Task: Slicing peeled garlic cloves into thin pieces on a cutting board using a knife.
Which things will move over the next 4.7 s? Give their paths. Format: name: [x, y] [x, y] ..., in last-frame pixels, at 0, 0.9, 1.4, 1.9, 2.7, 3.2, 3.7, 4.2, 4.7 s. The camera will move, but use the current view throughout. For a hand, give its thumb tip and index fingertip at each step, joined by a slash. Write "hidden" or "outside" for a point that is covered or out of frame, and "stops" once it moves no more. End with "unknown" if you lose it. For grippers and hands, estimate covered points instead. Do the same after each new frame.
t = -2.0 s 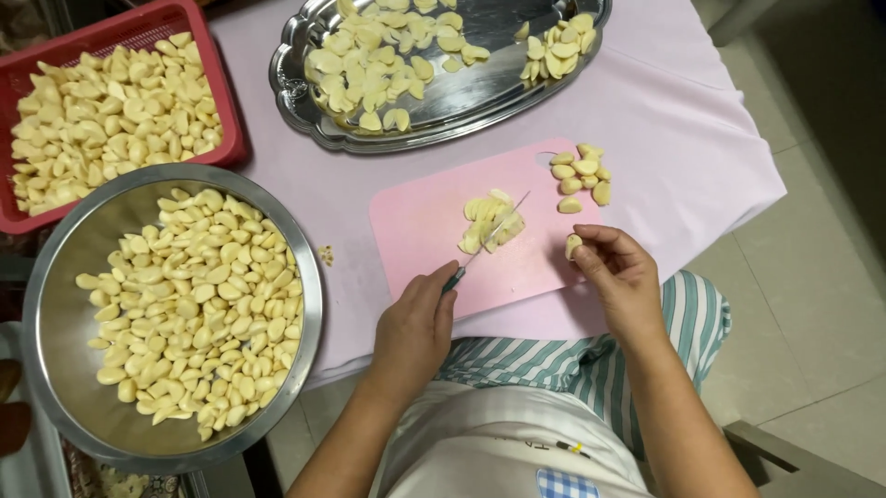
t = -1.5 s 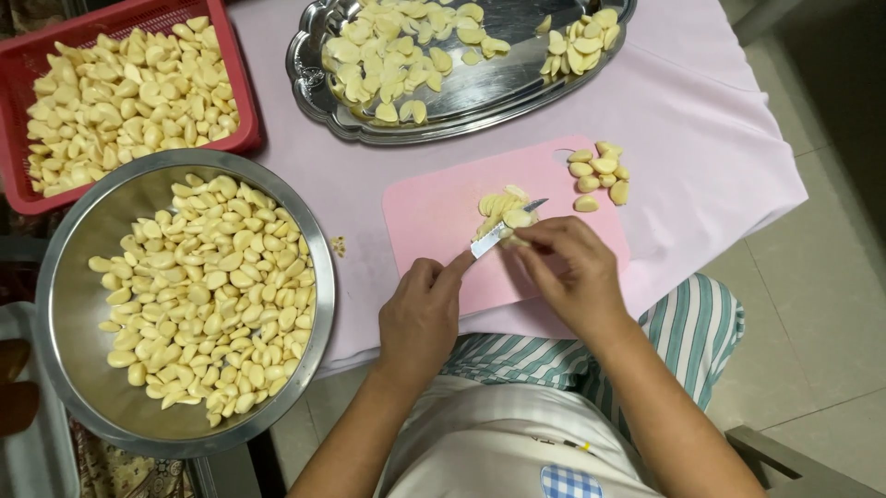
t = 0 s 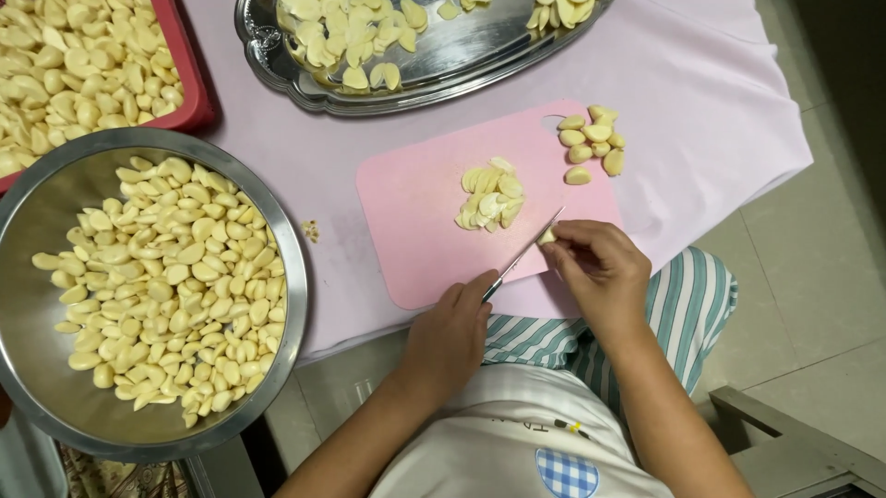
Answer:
small dark-handled paring knife: [509, 268] [515, 267] [519, 261] [526, 255] [513, 256] [515, 267] [518, 264] [517, 261] [510, 263]
left hand: [483, 304]/[490, 274] [481, 319]/[494, 278] [487, 314]/[501, 271] [493, 309]/[508, 268] [481, 305]/[496, 263] [474, 323]/[493, 281] [484, 317]/[497, 276] [485, 317]/[497, 276] [483, 304]/[496, 266]

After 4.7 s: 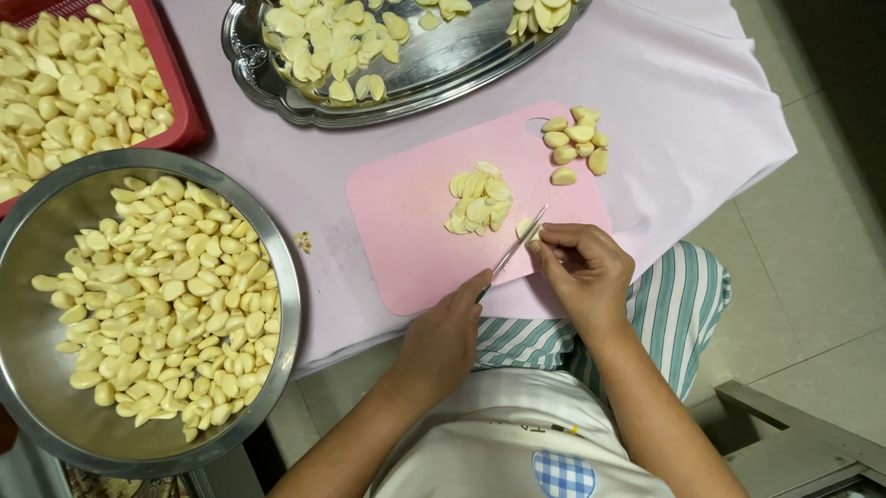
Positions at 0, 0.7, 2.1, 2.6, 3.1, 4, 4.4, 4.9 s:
left hand: [474, 307]/[486, 269] [464, 336]/[485, 285] [469, 312]/[483, 275] [475, 319]/[486, 280] [477, 317]/[490, 278] [478, 319]/[492, 275] [472, 320]/[486, 281] [467, 328]/[482, 287]

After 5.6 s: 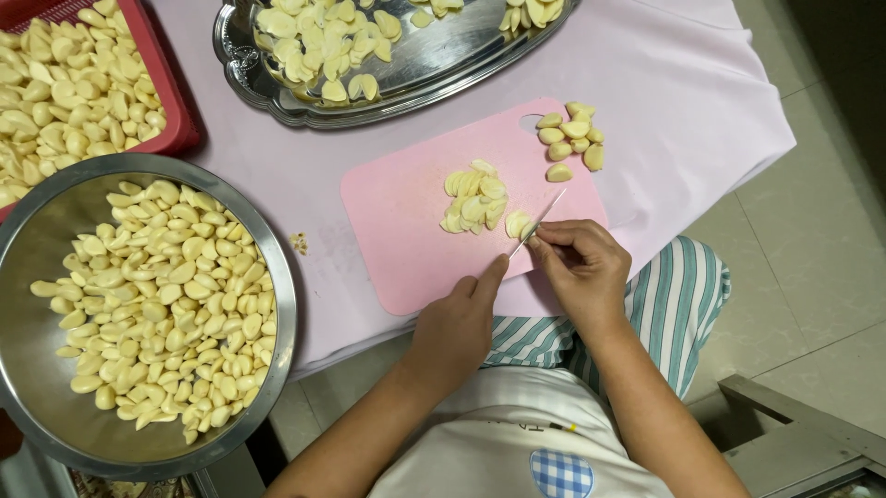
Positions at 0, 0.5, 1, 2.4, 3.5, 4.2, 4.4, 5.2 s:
small dark-handled paring knife: [516, 248] [491, 266] [495, 275] [495, 269] [507, 261] [512, 255] [497, 268] [470, 278]
peeled garlic clove: [530, 234] [530, 236] [530, 235] [531, 234] [532, 235] [532, 236] [529, 239] [555, 12]
left hand: [486, 303]/[500, 260] [466, 308]/[476, 271] [464, 327]/[478, 284] [469, 308]/[481, 272] [475, 308]/[487, 272] [481, 309]/[497, 265] [466, 311]/[481, 274] [443, 309]/[461, 276]
right hand: [532, 236]/[540, 234] [534, 237]/[538, 234] [534, 238]/[541, 234] [533, 238]/[540, 234] [533, 237]/[541, 233] [533, 237]/[539, 230] [523, 244]/[535, 233] [548, 15]/outside

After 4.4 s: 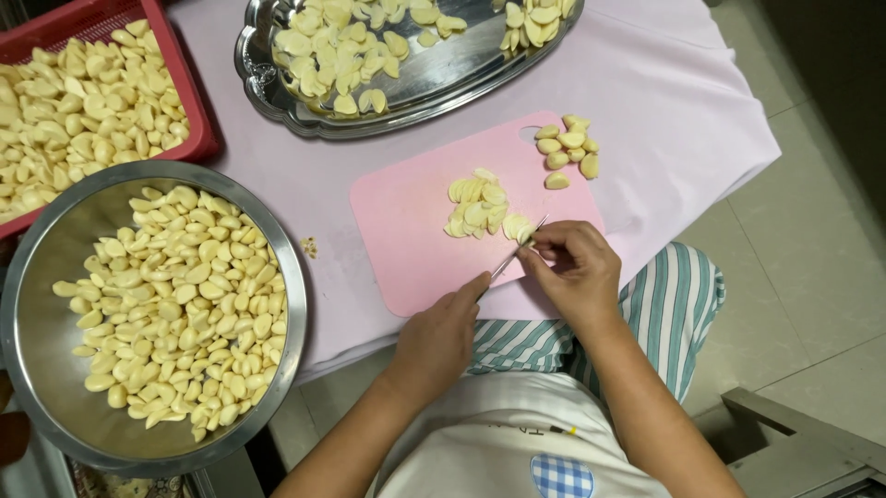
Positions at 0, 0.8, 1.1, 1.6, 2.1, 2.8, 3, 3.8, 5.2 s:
small dark-handled paring knife: [498, 270] [473, 279] [471, 281] [485, 277] [489, 266] [496, 252] [501, 253] [511, 254] [447, 253]
peeled garlic clove: [529, 242] [551, 33] outside hidden hidden hidden hidden hidden hidden
peeled garlic clove: [547, 133] [547, 133] [547, 133] [543, 132] [541, 214] [539, 238] [527, 246] [521, 263] [531, 268]
left hand: [469, 311]/[484, 276] [447, 308]/[464, 278] [451, 309]/[457, 269] [460, 310]/[475, 280] [471, 308]/[480, 268] [473, 297]/[486, 263] [477, 280]/[490, 257] [506, 272]/[492, 273] [433, 277]/[416, 285]
right hand: [523, 246]/[534, 236] [545, 35]/[554, 18] outside [549, 134]/[539, 127] [547, 236]/[538, 204] [545, 246]/[538, 225] [535, 253]/[526, 235] [523, 269]/[518, 253] [538, 272]/[531, 251]

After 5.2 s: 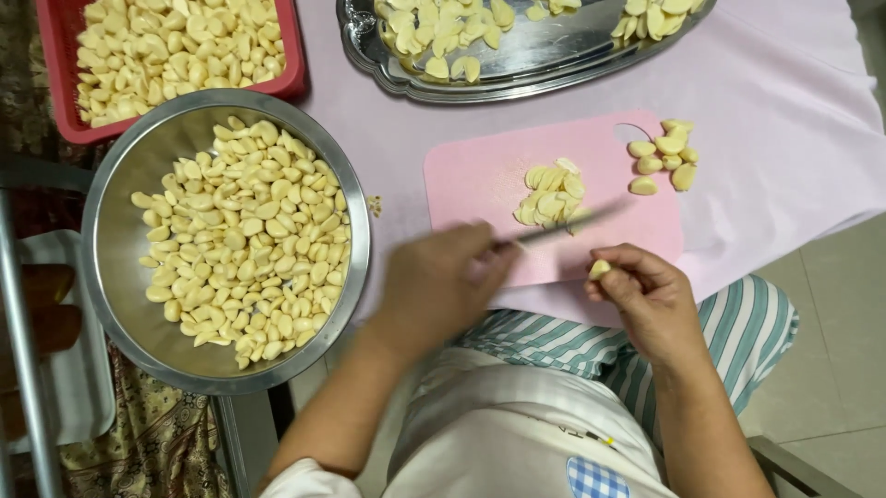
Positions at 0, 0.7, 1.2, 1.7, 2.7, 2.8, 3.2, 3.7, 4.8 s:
small dark-handled paring knife: [533, 235] [392, 173] [563, 262] [574, 267] [578, 258] [576, 256] [578, 259] stops
peeled garlic clove: [599, 268] [632, 247] [620, 242] [618, 239] stops
left hand: [514, 257]/[493, 261] [376, 200]/[363, 201] [530, 294]/[546, 256] [546, 308]/[559, 266] [549, 299]/[565, 258] [545, 302]/[561, 258] [537, 311]/[555, 268] [524, 322]/[550, 273] [526, 321]/[553, 273]
right hand: [606, 274]/[602, 252] [632, 258]/[638, 237] [612, 250]/[628, 233] [619, 249]/[621, 229] [614, 241]/[624, 227] stops

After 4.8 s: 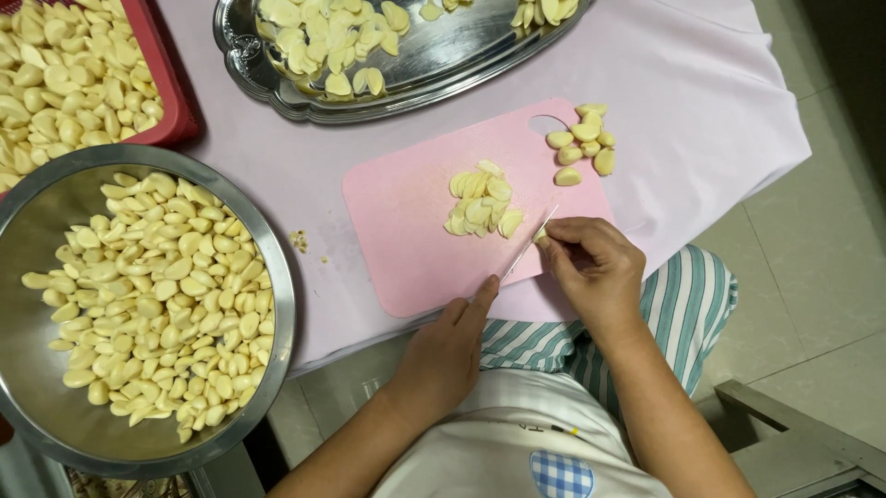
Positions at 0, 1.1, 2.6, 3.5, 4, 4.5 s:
small dark-handled paring knife: [509, 267] [510, 264] [510, 264] [512, 264] [520, 252] [510, 261]
left hand: [473, 334]/[491, 281] [476, 327]/[491, 277] [478, 326]/[492, 278] [468, 331]/[492, 281] [484, 316]/[501, 265] [477, 323]/[490, 273]

